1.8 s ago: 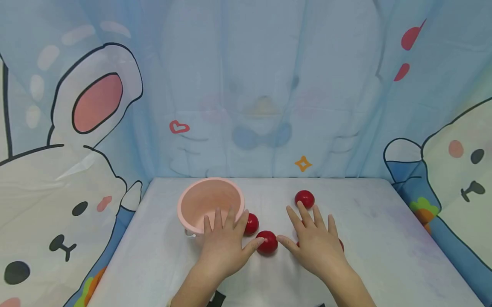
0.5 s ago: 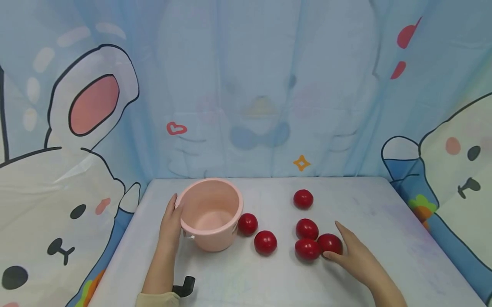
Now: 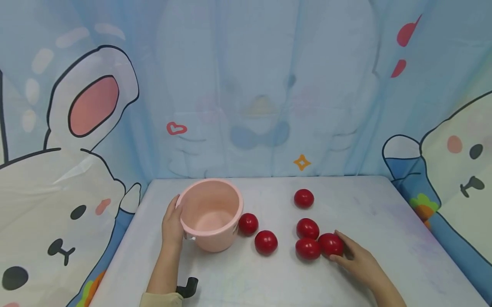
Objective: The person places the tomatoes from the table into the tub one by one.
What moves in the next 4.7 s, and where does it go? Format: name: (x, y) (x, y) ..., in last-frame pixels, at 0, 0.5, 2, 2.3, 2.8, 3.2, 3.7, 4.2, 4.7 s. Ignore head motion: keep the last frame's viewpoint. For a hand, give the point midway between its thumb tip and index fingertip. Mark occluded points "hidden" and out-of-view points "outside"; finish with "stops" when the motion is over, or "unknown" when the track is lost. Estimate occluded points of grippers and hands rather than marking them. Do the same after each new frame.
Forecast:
pink plastic tub: (211, 215) (214, 223) stops
red tomato: (331, 246) (332, 246) (326, 226) (316, 214) (299, 199) (285, 194) (269, 191) (246, 186) (228, 190)
right hand: (341, 240) (342, 240) (338, 222) (331, 210) (315, 196) (301, 191) (285, 187) (262, 183) (243, 187)

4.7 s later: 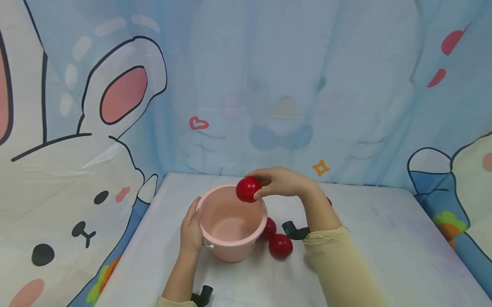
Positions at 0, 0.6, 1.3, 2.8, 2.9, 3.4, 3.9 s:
red tomato: (249, 189) (235, 193) (227, 201) (237, 238) stops
right hand: (262, 187) (249, 190) (240, 197) (233, 213) (233, 212) (237, 198) (268, 185)

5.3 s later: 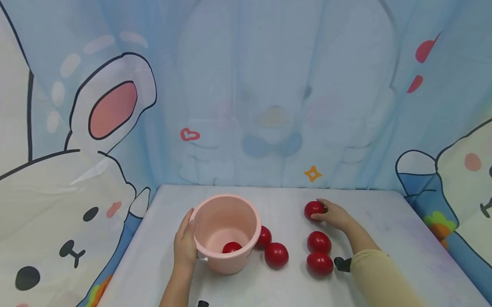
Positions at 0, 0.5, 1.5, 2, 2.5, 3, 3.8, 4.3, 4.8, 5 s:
red tomato: (315, 211) (315, 212) (304, 194) (294, 188) (282, 185) (267, 185) (246, 188) (236, 194) (227, 200) (225, 201)
right hand: (326, 206) (326, 207) (316, 191) (306, 184) (295, 182) (280, 182) (259, 185) (250, 190) (240, 197) (238, 199)

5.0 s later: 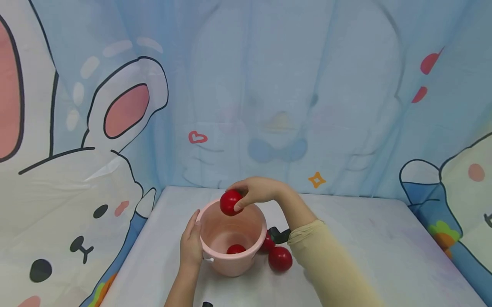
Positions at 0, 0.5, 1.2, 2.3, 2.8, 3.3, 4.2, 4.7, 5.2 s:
red tomato: (232, 202) (225, 212) (222, 224) (232, 238) stops
right hand: (244, 201) (237, 209) (235, 221) (234, 223) (242, 205) (305, 203) (335, 240) stops

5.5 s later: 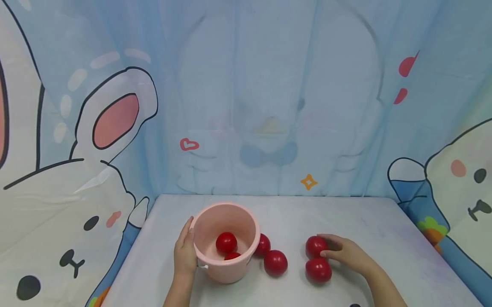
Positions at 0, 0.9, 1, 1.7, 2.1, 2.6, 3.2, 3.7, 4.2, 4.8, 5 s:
red tomato: (317, 247) (316, 240) (315, 239) (313, 227) (309, 223) (302, 216) (288, 209) (274, 203) (251, 201) (229, 201) (225, 204)
right hand: (328, 242) (327, 234) (327, 233) (325, 220) (322, 217) (316, 211) (302, 204) (289, 198) (267, 195) (246, 196) (241, 198)

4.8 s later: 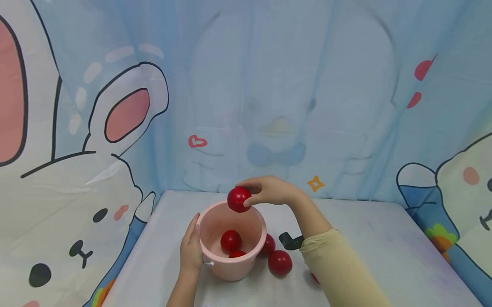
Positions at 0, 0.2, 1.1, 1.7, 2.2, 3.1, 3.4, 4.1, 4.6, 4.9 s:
red tomato: (239, 200) (235, 202) (222, 216) (222, 226) (217, 246) stops
right hand: (253, 195) (248, 197) (234, 213) (235, 222) (235, 225) (266, 205) (297, 209) (330, 241) (330, 252) (329, 259)

